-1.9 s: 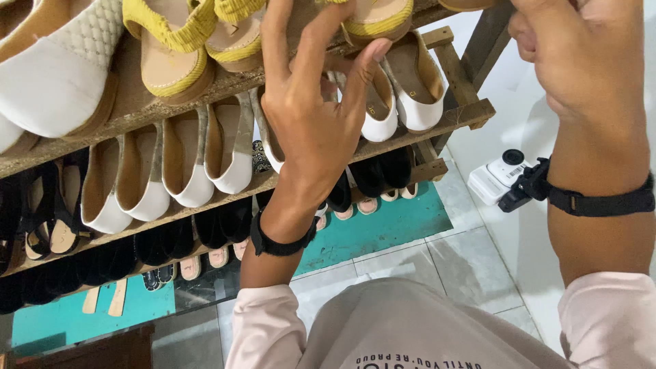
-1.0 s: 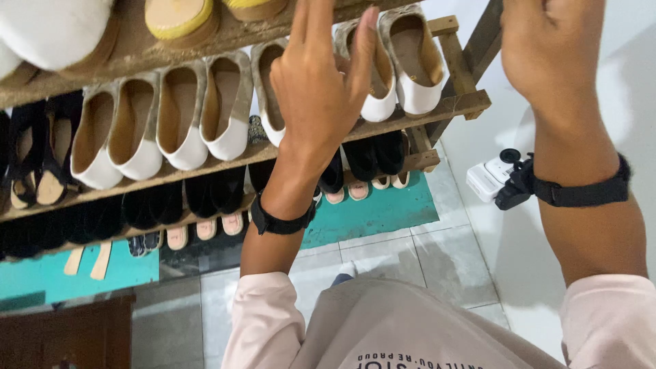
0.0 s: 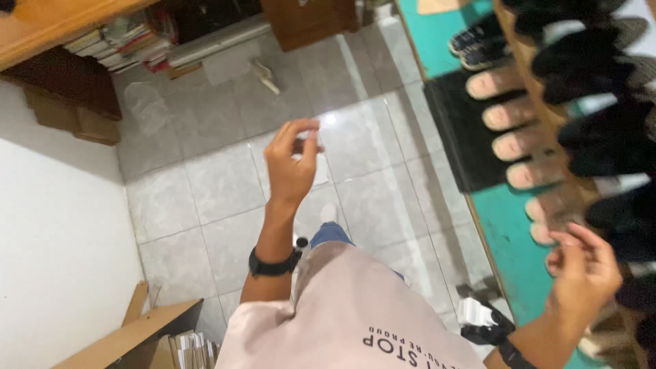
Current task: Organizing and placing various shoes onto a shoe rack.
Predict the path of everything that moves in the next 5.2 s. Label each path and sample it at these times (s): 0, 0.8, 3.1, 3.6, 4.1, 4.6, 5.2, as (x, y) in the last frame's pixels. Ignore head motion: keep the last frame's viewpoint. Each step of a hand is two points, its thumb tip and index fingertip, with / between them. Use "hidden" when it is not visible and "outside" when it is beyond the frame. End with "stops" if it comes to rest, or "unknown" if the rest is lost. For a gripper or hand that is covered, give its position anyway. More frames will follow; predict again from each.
left hand: (314, 132)/(317, 125) (161, 57)/(166, 57) unknown
right hand: (568, 240)/(572, 231) (357, 2)/outside outside outside outside outside outside

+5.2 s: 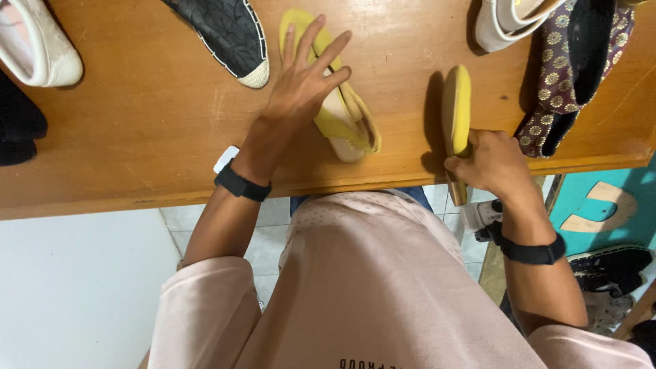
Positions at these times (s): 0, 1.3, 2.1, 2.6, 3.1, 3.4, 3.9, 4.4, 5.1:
yellow slingback flat: (330, 87) (331, 114) (338, 131) (330, 134) (380, 188) (458, 243) outside outside outside
yellow slingback flat: (457, 125) (398, 108) (385, 123) (376, 135) (433, 205) (490, 275) outside outside outside
left hand: (319, 80)/(342, 72) (328, 116)/(298, 97) (335, 130)/(306, 110) (332, 146)/(314, 123) (363, 221)/(370, 193) (419, 271)/(445, 244) outside outside outside
right hand: (449, 161)/(464, 149) (406, 126)/(416, 108) (394, 127)/(403, 117) (377, 159)/(386, 145) (404, 240)/(426, 229) (445, 294)/(472, 293) outside outside outside

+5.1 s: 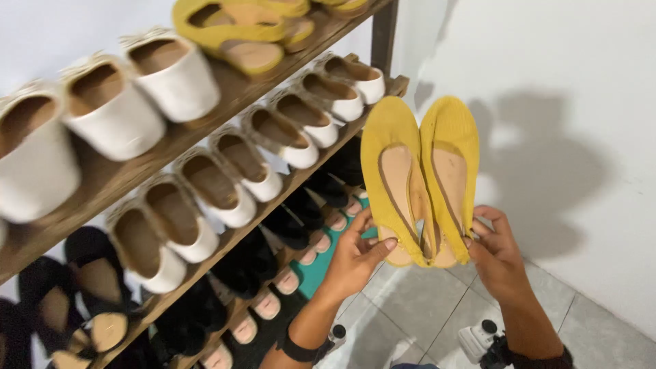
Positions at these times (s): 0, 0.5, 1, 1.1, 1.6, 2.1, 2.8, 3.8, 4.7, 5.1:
yellow slingback flat: (394, 179) (430, 74) outside outside outside outside outside outside outside outside
yellow slingback flat: (449, 176) (487, 69) outside outside outside outside outside outside outside outside
left hand: (392, 241)/(385, 205) (446, 122)/(427, 88) outside outside outside outside outside outside outside (421, 27)/(416, 7)
right hand: (465, 241)/(472, 211) (501, 134)/(505, 104) (515, 0)/outside outside outside outside outside outside outside outside

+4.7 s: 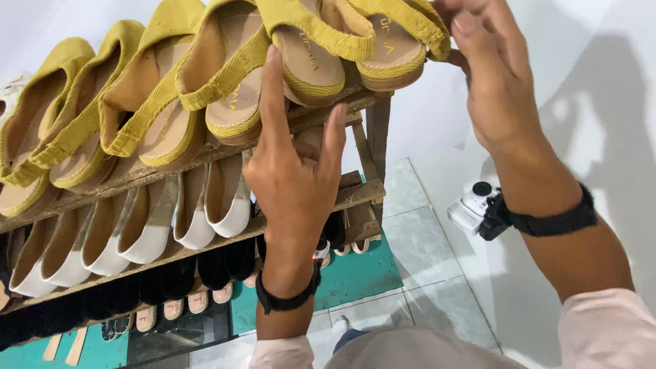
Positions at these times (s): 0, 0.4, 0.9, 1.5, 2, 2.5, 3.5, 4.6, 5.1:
yellow slingback flat: (308, 41) (324, 53) (324, 53) hidden hidden hidden hidden hidden hidden
left hand: (337, 105)/(268, 63) (272, 206)/(249, 188) outside outside outside outside outside outside outside
right hand: (464, 23)/(439, 4) (481, 121)/(492, 83) (346, 264)/(340, 259) outside outside outside outside outside outside

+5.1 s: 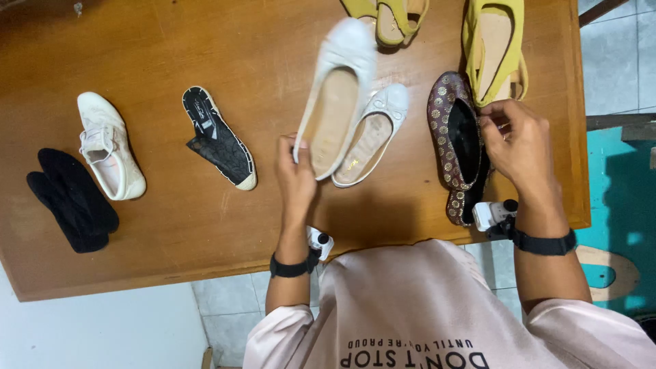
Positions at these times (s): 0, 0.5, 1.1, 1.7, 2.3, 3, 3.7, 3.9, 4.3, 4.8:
white ballet flat with bow: (336, 100) (300, 138) (287, 175) (287, 203) (288, 203) (306, 234) outside outside outside outside
white ballet flat with bow: (371, 135) (371, 135) (353, 162) (332, 189) (334, 189) (355, 206) outside outside outside outside
left hand: (305, 141)/(305, 145) (292, 168)/(283, 155) (290, 210)/(280, 181) (298, 221)/(292, 198) (304, 242)/(295, 202) (310, 251)/(311, 227) outside outside outside outside
right hand: (485, 119)/(487, 111) (404, 169)/(405, 158) (351, 202)/(374, 182) (330, 238)/(346, 211) (330, 240)/(348, 216) (351, 257)/(366, 232) outside outside outside outside

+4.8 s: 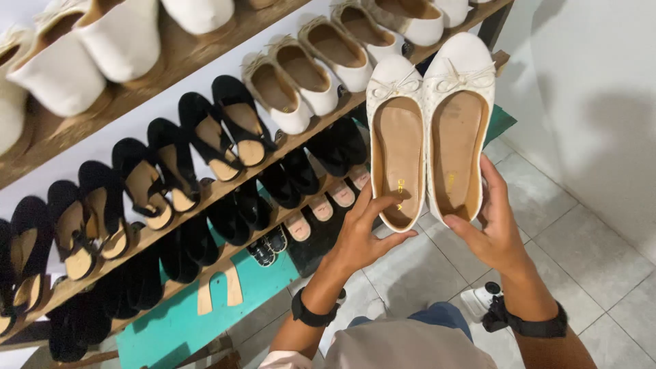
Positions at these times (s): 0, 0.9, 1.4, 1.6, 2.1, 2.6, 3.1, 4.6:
white ballet flat with bow: (396, 141) outside outside outside outside outside outside outside
white ballet flat with bow: (458, 129) outside outside outside outside outside outside outside
left hand: (414, 235)/(399, 198) (572, 52)/(541, 20) outside outside outside outside outside outside
right hand: (447, 217)/(481, 159) (603, 32)/outside outside outside outside outside outside outside

